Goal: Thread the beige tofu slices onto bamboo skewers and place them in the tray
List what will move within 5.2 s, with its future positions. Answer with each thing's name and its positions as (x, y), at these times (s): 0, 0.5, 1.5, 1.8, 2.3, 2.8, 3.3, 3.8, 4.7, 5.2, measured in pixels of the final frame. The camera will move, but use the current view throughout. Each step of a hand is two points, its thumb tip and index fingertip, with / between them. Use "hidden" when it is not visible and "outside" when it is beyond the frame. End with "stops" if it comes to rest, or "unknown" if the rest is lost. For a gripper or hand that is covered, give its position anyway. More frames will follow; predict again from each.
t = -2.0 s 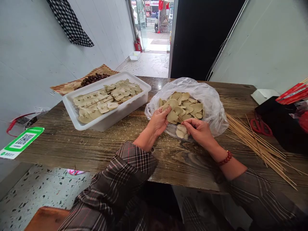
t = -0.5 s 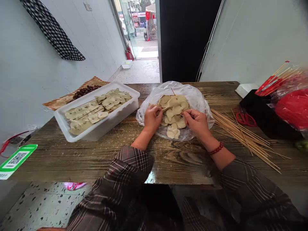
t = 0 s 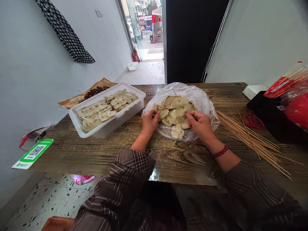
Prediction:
bamboo skewer with tofu slices: (181, 106) (180, 107) (177, 109) (175, 112) (169, 122) stops
beige tofu slice: (180, 103) (178, 104) (175, 107) (173, 110) (166, 119) stops
beige tofu slice: hidden (161, 111) (160, 111) (158, 110) (153, 107) (155, 106) (156, 109) (156, 109) (157, 110) (160, 111)
left hand: (159, 114)/(158, 115) (159, 118)/(163, 118) (156, 110)/(155, 111) (157, 111)/(153, 110) (153, 109)/(148, 109) (155, 110)/(152, 110) (156, 111)/(152, 109) (154, 109)/(151, 110) (157, 111)/(153, 111) (163, 114)/(160, 114)
right hand: (186, 114)/(185, 119) (185, 116)/(184, 120) (183, 117)/(183, 122) (181, 119)/(181, 124) (176, 128)/(176, 132) stops

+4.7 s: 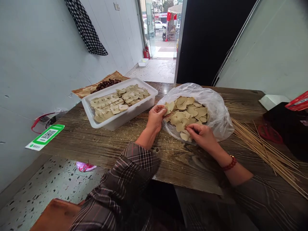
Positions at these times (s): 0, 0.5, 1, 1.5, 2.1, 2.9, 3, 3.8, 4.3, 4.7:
bamboo skewer with tofu slices: (180, 122) (181, 122) (180, 121) (180, 120) (191, 108) (192, 107) (188, 111) (180, 121) stops
beige tofu slice: (169, 108) (172, 110) (174, 114) (173, 116) (188, 101) (189, 100) (184, 104) (175, 116) stops
beige tofu slice: hidden hidden hidden hidden (169, 110) (169, 108) (169, 108) (163, 104) (166, 105) (165, 106)
left hand: (169, 109)/(164, 108) (175, 113)/(171, 112) (176, 110)/(176, 110) (175, 109)/(174, 108) (170, 108)/(170, 108) unknown
right hand: (187, 128)/(185, 132) (187, 127)/(186, 132) (186, 127)/(185, 131) (187, 127)/(185, 130) (198, 120)/(195, 121) (198, 119)/(195, 121) (196, 121)/(192, 124) (190, 129)/(187, 132) stops

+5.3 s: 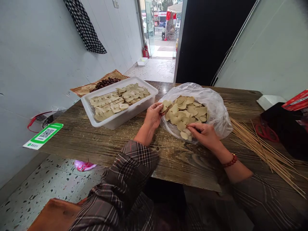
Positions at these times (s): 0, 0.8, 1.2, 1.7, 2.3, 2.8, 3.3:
beige tofu slice: (166, 105) (168, 106) (170, 107) (170, 108) (172, 111) (171, 113) (169, 114)
left hand: (165, 104)/(162, 105) (169, 108)/(165, 107) (172, 106)/(169, 107) (172, 107)/(167, 108) (170, 103)/(172, 105) (173, 106)/(173, 105) (171, 106)/(170, 106)

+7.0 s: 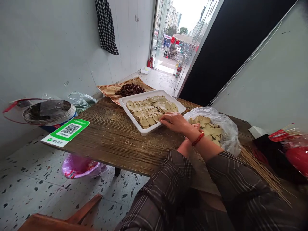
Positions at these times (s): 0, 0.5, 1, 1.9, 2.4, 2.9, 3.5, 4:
bamboo skewer: hidden hidden hidden (254, 154) (259, 135) (220, 123) (228, 123) (223, 127)
right hand: (161, 121)/(160, 123) (154, 123)/(157, 124) (217, 124)/(210, 122) (267, 162)/(262, 159) (256, 147)/(253, 146) (221, 127)/(217, 126) (227, 126)/(223, 127) (224, 129)/(219, 128)

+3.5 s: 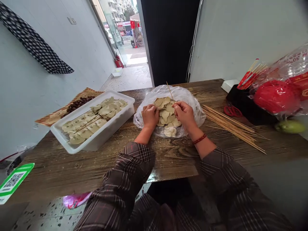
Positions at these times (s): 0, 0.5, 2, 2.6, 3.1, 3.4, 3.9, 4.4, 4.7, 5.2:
bamboo skewer: (174, 101) (170, 108) (162, 131) stops
beige tofu slice: hidden (154, 120) (140, 115) (141, 114) (143, 115) stops
left hand: (157, 111)/(159, 111) (155, 122)/(154, 118) (138, 115)/(136, 115) (139, 115)/(136, 115) (142, 116)/(140, 116) (141, 115)/(138, 116) (143, 115)/(140, 116) (142, 116)/(139, 117) (141, 116)/(138, 117) (144, 117)/(141, 118)
right hand: (174, 105)/(172, 108) (171, 110)/(168, 110) (158, 130)/(153, 129) stops

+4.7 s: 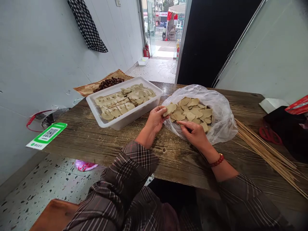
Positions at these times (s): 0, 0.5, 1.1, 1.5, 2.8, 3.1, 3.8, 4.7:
bamboo skewer: (187, 130) (186, 130) (187, 129) (188, 129) (197, 125) (197, 124) (187, 128) (186, 127)
beige tofu slice: (170, 109) (172, 110) (173, 111) (178, 114) (191, 111) (190, 111) (178, 119) (178, 119)
beige tofu slice: hidden hidden hidden hidden hidden (175, 113) (167, 104) (169, 105)
left hand: (169, 108)/(165, 109) (172, 110)/(167, 110) (173, 110)/(169, 110) (179, 113)/(175, 113) (175, 119)/(178, 117) (174, 111)/(174, 114) (166, 106)/(165, 104) (170, 108)/(169, 107)
right hand: (182, 127)/(175, 123) (182, 126)/(176, 123) (182, 126)/(177, 123) (184, 123)/(180, 125) (193, 116)/(188, 118) (193, 116)/(189, 119) (184, 125)/(180, 126) (183, 125)/(179, 125)

